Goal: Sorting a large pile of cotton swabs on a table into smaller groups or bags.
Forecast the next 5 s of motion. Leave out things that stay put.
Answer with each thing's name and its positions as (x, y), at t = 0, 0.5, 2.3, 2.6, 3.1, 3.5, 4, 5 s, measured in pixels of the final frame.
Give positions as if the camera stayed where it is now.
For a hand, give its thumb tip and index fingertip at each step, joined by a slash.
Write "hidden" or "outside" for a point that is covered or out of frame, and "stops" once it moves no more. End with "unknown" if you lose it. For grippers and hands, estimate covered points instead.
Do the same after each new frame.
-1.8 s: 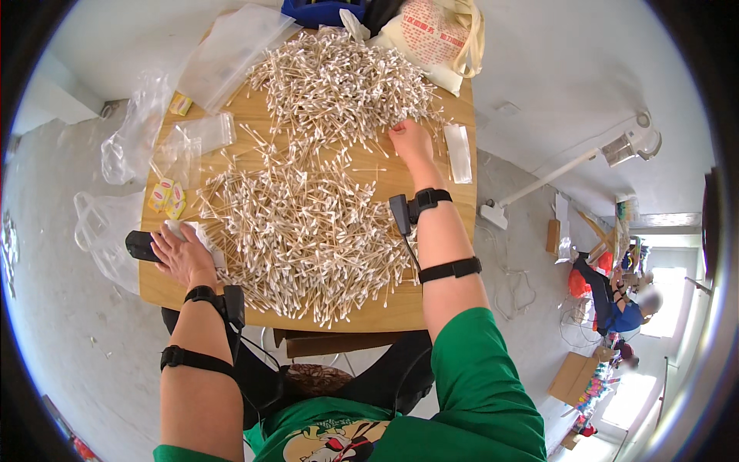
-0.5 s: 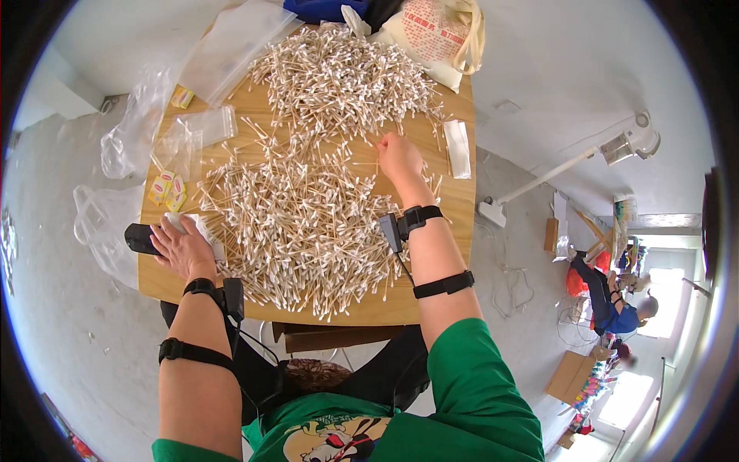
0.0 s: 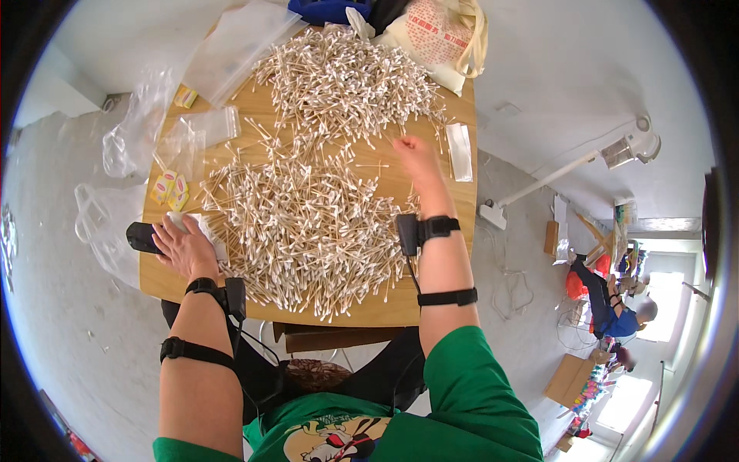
right hand: (397, 142)/(397, 145) (422, 166)/(420, 175) (404, 220)/(407, 222) (328, 354)/(330, 351) (314, 344)/(308, 332) (367, 244)/(372, 239) (346, 319)/(346, 319) (423, 181)/(422, 180)

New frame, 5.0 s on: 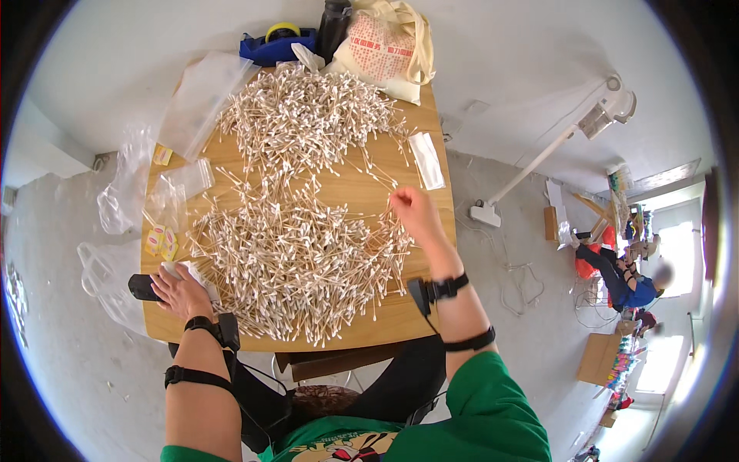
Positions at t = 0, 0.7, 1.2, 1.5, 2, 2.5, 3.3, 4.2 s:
right hand: (393, 199)/(393, 197) (385, 190)/(385, 187) (374, 163)/(379, 165) (373, 146)/(376, 145) (366, 149)/(371, 149) (362, 149)/(368, 145) (351, 230)/(351, 224) (347, 305)/(338, 297)

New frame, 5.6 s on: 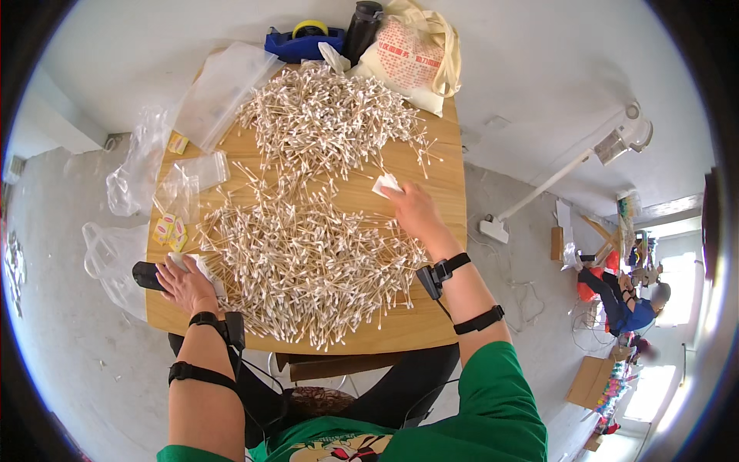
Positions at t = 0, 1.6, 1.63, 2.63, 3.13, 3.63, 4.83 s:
folded white tissue: (388, 186) (423, 201) (426, 201) (398, 207) (408, 169) (465, 190) (453, 166)
right hand: (402, 205)/(386, 190) (426, 195)/(419, 181) (426, 194)/(421, 181) (398, 229)/(398, 212) (410, 188)/(406, 170) (458, 205)/(457, 190) (393, 126)/(403, 111)

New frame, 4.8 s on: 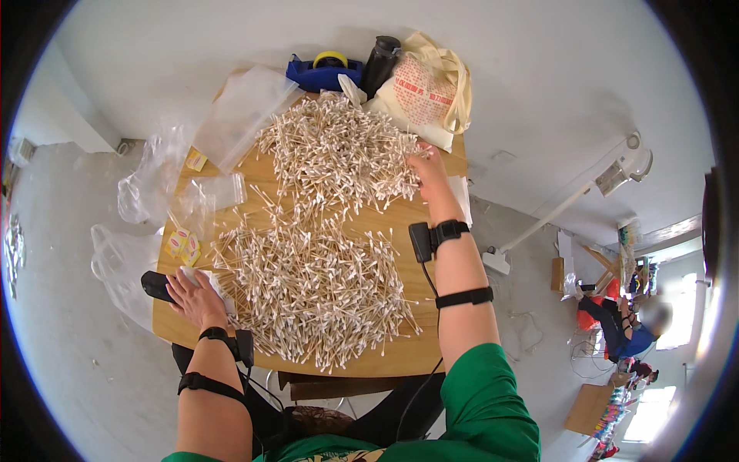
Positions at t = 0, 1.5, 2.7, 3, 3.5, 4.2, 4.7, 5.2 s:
handful of cotton swabs: (406, 159) (417, 231) hidden hidden hidden hidden hidden hidden
right hand: (405, 159)/(415, 145) (426, 262)/(429, 248) (356, 280)/(365, 254) (376, 300)/(382, 281) (394, 277)/(398, 268) (389, 231)/(384, 224) (373, 210)/(369, 210) (367, 195)/(368, 195)

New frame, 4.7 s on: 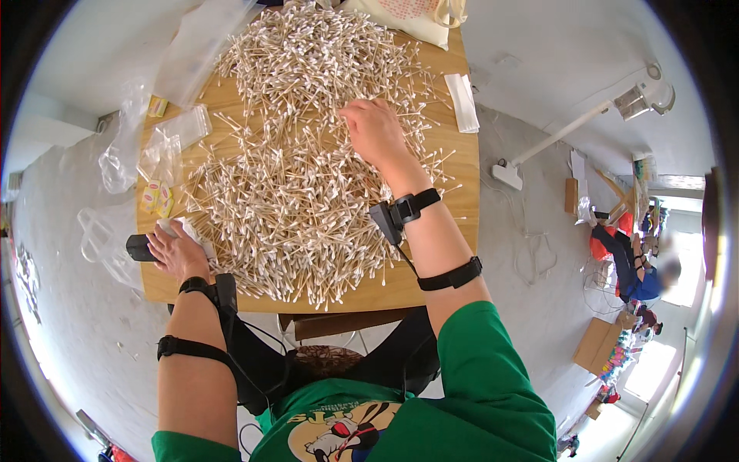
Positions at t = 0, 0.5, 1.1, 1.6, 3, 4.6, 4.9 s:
right hand: (355, 117)/(350, 118) (347, 102)/(349, 102) (355, 101)/(360, 103) (361, 108)/(362, 109) (350, 142)/(354, 142) (320, 73)/(331, 36) (360, 54)/(374, 32)

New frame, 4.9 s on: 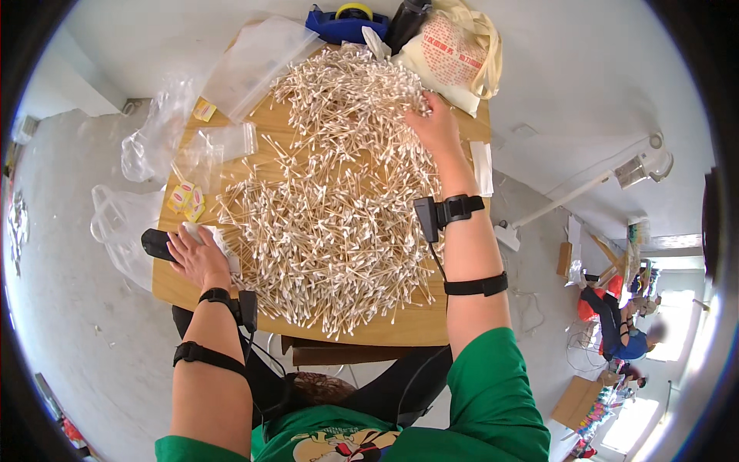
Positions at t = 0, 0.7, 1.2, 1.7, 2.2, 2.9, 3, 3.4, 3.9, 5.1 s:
handful of cotton swabs: (416, 104) (428, 156) hidden hidden hidden hidden hidden hidden hidden hidden
single cotton swab: hidden hidden hidden hidden (404, 134) (442, 151) (446, 158) hidden hidden hidden
right hand: (408, 114)/(421, 95) (426, 164)/(436, 153) (402, 157)/(407, 152) (404, 124)/(405, 126) (397, 132)/(397, 133) (440, 145)/(434, 147) (448, 144)/(442, 146) (396, 115)/(399, 115) (409, 121)/(415, 123) (445, 156)/(439, 157)

